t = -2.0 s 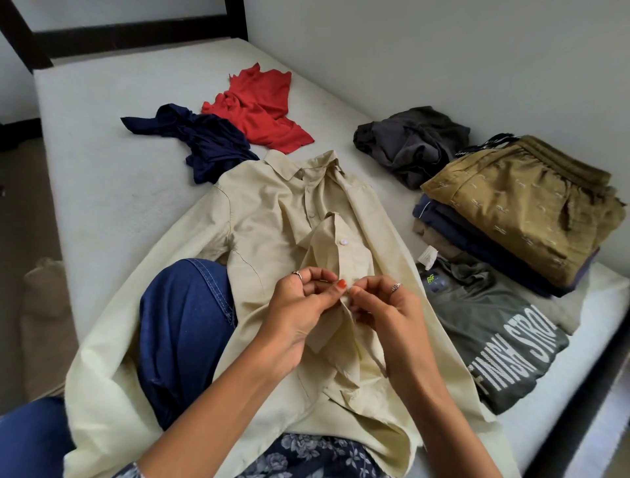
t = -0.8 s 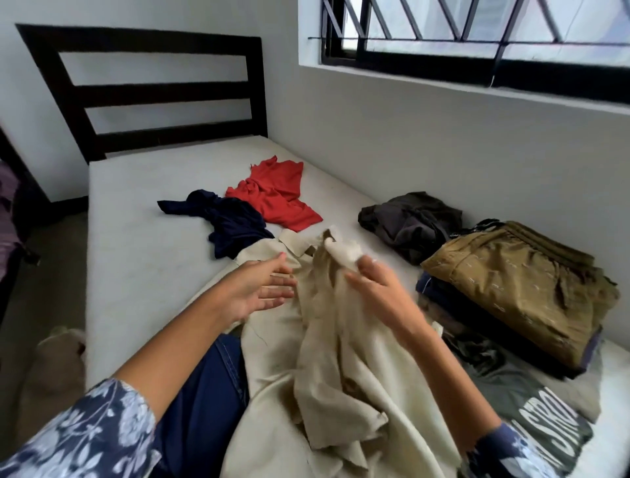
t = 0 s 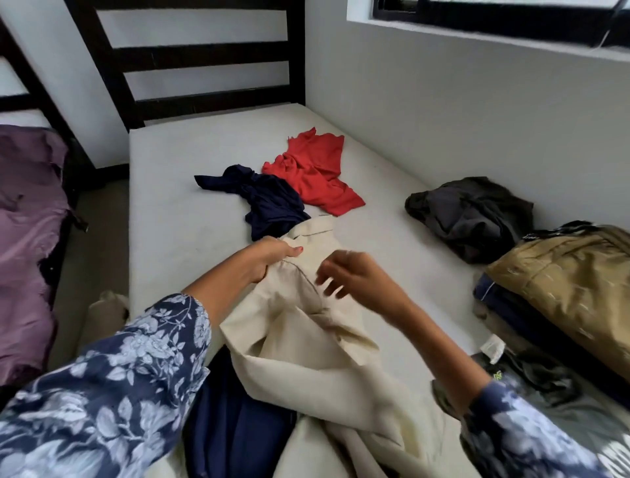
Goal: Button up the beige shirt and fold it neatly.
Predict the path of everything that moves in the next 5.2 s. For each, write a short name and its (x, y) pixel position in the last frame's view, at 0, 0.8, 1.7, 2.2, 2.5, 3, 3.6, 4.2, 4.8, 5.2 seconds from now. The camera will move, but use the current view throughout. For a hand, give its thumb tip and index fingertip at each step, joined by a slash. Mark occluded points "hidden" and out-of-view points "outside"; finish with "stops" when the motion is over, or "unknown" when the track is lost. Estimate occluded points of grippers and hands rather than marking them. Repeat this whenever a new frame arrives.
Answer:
beige button-up shirt: (310, 355) (273, 142) outside (311, 57) (396, 44) (369, 18) (364, 86) (374, 92) (338, 59) (342, 34)
left hand: (305, 251)/(295, 256) outside unknown
right hand: (325, 266)/(320, 280) (334, 141)/(328, 141) outside outside outside unknown

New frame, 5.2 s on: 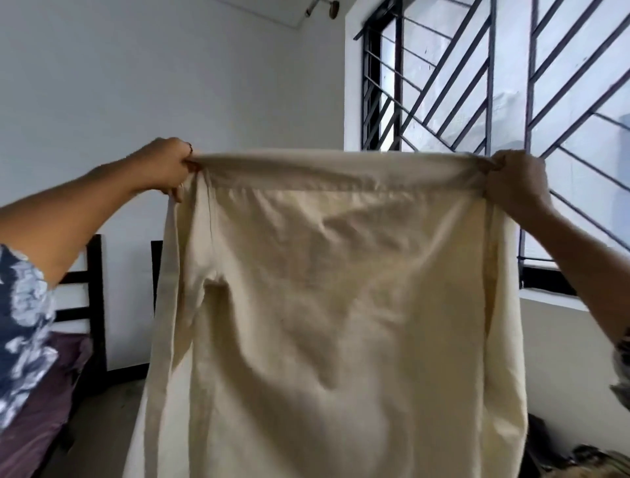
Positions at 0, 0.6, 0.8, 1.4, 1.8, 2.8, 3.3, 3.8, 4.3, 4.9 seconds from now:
beige button-up shirt: (345, 320) (353, 326) (358, 303) (350, 286) (354, 420) outside outside outside outside outside
left hand: (185, 172)/(191, 180) (163, 130)/(159, 142) (135, 63)/(146, 63) outside/(121, 18) (226, 254)/(220, 264) (253, 404)/(247, 395) outside outside outside (174, 335)/(196, 357)
right hand: (485, 172)/(484, 183) (526, 138)/(519, 146) (583, 72)/(568, 82) outside/(619, 34) (472, 265)/(472, 265) (411, 401)/(412, 388) (389, 432)/(384, 429) outside outside (183, 350)/(169, 380)

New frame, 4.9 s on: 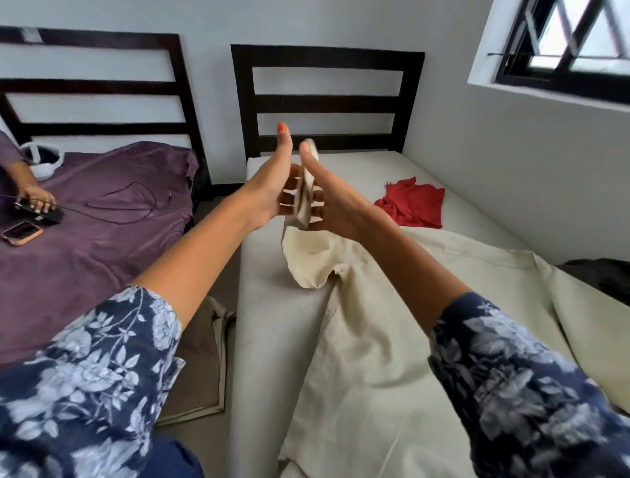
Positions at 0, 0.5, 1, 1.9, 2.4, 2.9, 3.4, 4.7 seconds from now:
beige button-up shirt: (399, 345) (413, 359) (451, 362) (522, 372) (522, 381) (554, 426) (534, 413) (535, 434)
left hand: (289, 128)/(309, 164) (314, 270)/(304, 274) (334, 372)/(315, 368) (542, 463)/(534, 424) (483, 385)/(464, 337) outside/(422, 439) (454, 363)/(470, 399) (576, 396)/(537, 382)
right hand: (300, 148)/(284, 182) (361, 165)/(358, 168) (489, 73)/(480, 74) unknown

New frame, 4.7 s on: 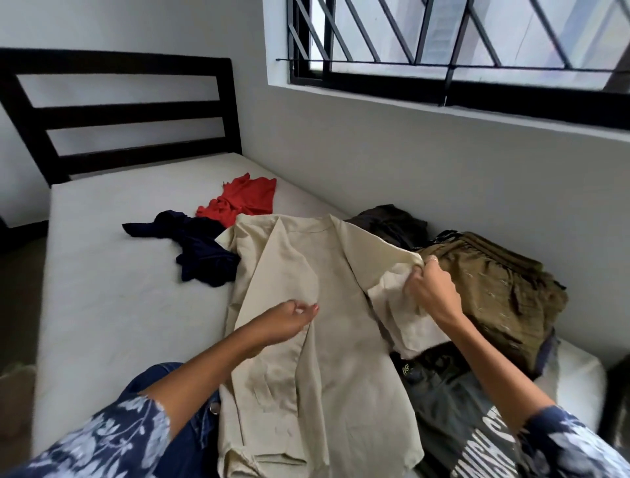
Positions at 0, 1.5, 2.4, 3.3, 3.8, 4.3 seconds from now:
beige button-up shirt: (320, 345) (294, 367) (269, 303) (255, 317) (262, 326) (268, 335)
left hand: (319, 304)/(309, 306) (271, 306)/(281, 322) (207, 59)/(219, 70) (183, 139)/(183, 135) unknown
right hand: (422, 266)/(423, 269) (261, 301)/(252, 312) (298, 353)/(298, 344) (269, 230)/(261, 243) unknown

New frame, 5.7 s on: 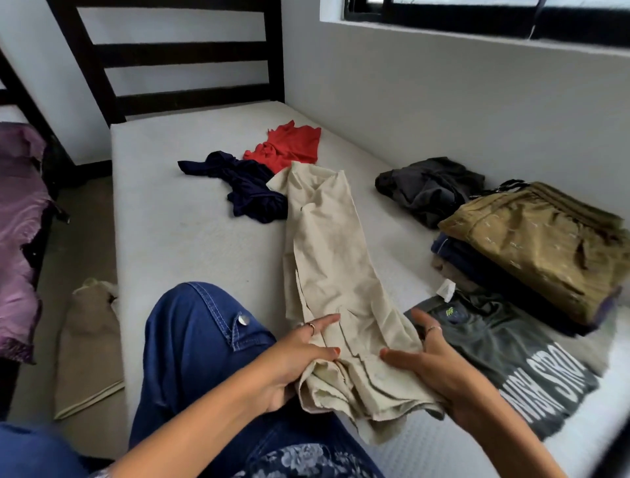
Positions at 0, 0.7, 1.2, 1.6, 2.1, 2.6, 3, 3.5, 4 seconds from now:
beige button-up shirt: (340, 286) (328, 259) (326, 267) (325, 263) (326, 247) (346, 270) (328, 263) (320, 253) (333, 225)
left hand: (339, 355)/(346, 319) (283, 210)/(317, 242) (309, 289)/(289, 292) (314, 281)/(303, 289) (315, 255)/(302, 268) (306, 260)/(311, 263) (307, 233)/(309, 256) (309, 256)/(304, 267) (295, 180)/(302, 190)
right hand: (377, 358)/(397, 313) (376, 212)/(359, 233) (358, 268)/(370, 270) (367, 271)/(375, 263) (353, 287)/(335, 282) (347, 231)/(345, 228) (323, 210)/(325, 195) (318, 282)/(323, 259) (353, 198)/(353, 202)

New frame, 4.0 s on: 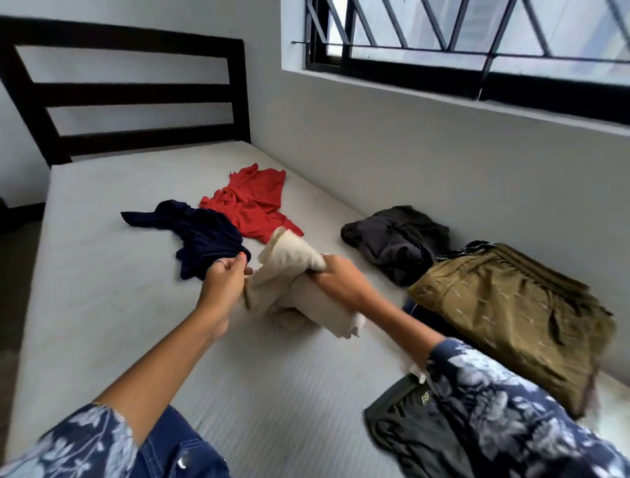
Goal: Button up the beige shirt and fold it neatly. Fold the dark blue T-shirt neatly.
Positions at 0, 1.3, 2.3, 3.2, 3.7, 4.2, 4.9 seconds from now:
beige button-up shirt: (295, 281) (410, 234) (414, 222) stops
dark blue T-shirt: (200, 237) (200, 237) (200, 237) (200, 237) (199, 228) (229, 195) (190, 192)
left hand: (241, 252)/(250, 263) (374, 233)/(355, 232) (306, 245)/(304, 232) (159, 261)/(155, 258) (138, 263)/(124, 250) (205, 102)/(194, 114) outside
right hand: (309, 270)/(310, 273) (426, 233)/(432, 244) (384, 220)/(387, 212) (212, 270)/(201, 235) (205, 193)/(199, 191) (195, 93)/(191, 104) outside

